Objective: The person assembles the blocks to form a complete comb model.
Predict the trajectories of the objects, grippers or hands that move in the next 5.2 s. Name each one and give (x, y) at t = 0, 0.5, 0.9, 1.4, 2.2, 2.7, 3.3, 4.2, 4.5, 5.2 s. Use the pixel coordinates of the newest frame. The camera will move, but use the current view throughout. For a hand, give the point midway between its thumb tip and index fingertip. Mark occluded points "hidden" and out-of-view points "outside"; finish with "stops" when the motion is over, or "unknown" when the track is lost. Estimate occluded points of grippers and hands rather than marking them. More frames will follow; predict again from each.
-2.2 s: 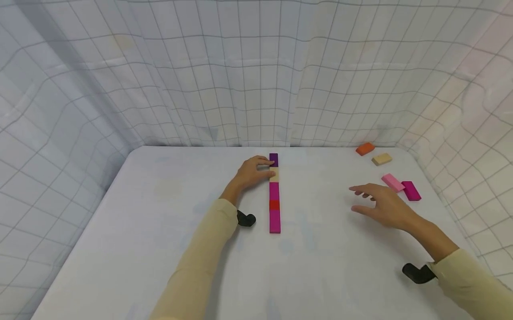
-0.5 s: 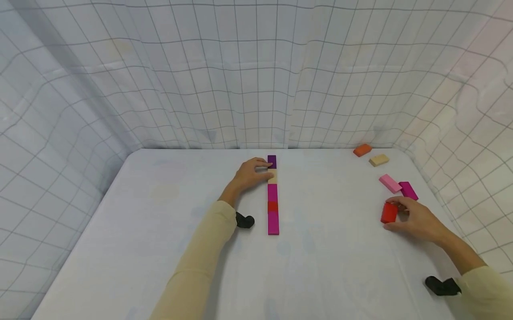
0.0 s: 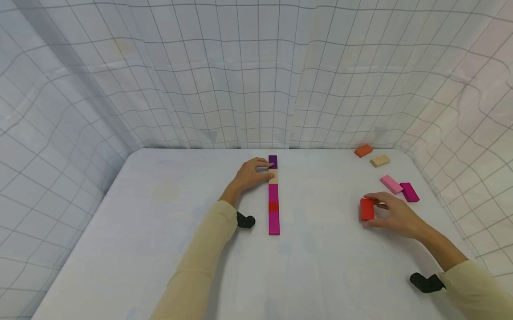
red block: (367, 210) (339, 215) (311, 228) (286, 246) (277, 247) stops
right hand: (356, 211) (328, 217) (299, 230) (275, 247) (270, 251) (268, 250) (278, 243) (345, 185) (365, 176) (383, 179)

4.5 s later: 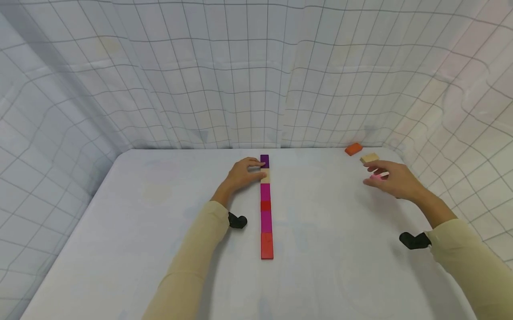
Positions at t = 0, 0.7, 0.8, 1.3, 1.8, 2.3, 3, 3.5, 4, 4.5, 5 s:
light pink block: (377, 178) (377, 178) (379, 181) (378, 180) (373, 176) (349, 167) (314, 158) (296, 155) (281, 159) (277, 159) (276, 159)
right hand: (355, 174) (372, 177) (372, 179) (371, 181) (366, 177) (341, 168) (308, 158) (289, 155) (274, 157) (269, 159) (268, 159)

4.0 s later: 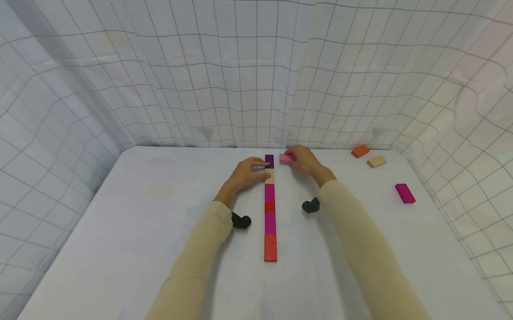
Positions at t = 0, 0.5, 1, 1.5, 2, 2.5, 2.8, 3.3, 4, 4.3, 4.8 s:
right hand: (279, 157) (274, 159) (273, 159) (273, 158) (284, 151) (307, 147) (323, 147) (351, 161) (385, 180) (395, 189) (397, 195)

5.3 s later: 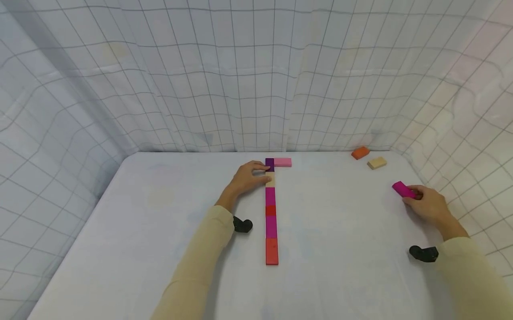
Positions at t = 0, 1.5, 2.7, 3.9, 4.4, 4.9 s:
magenta block: (404, 190) (337, 169) (287, 173) stops
right hand: (397, 193) (332, 171) (282, 173) (275, 175) (276, 174) (297, 168)

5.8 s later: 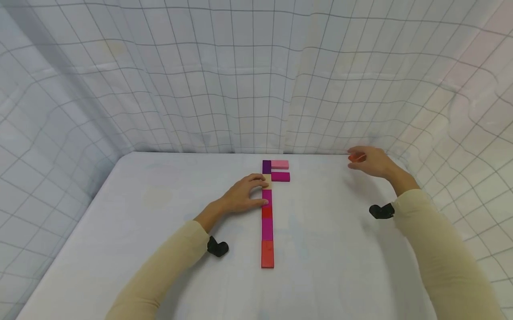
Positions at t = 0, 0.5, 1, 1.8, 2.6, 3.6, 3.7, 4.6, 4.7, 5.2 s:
beige wooden block: (373, 167) (373, 167) (370, 167) (370, 172) (351, 173) (323, 182) (319, 183) (289, 190) (287, 190) (281, 190)
right hand: (339, 159) (358, 160) (364, 168) (360, 172) (342, 175) (314, 184) (310, 184) (279, 191) (278, 191) (272, 192)

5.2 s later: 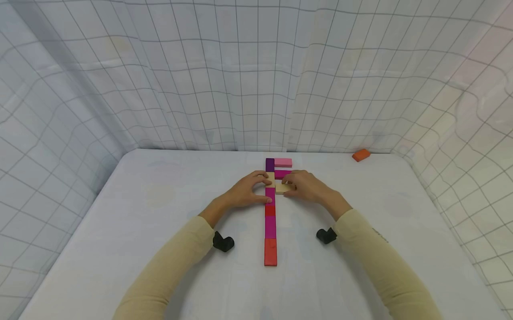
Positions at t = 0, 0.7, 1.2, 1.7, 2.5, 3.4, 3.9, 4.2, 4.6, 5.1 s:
orange block: (362, 155) (362, 155) (362, 155) (362, 155) (361, 155) (361, 161) (360, 167) (358, 167) (346, 170) (329, 173)
right hand: (275, 191) (274, 190) (276, 189) (299, 174) (353, 156) (356, 162) (351, 169) (347, 169) (337, 172) (320, 175)

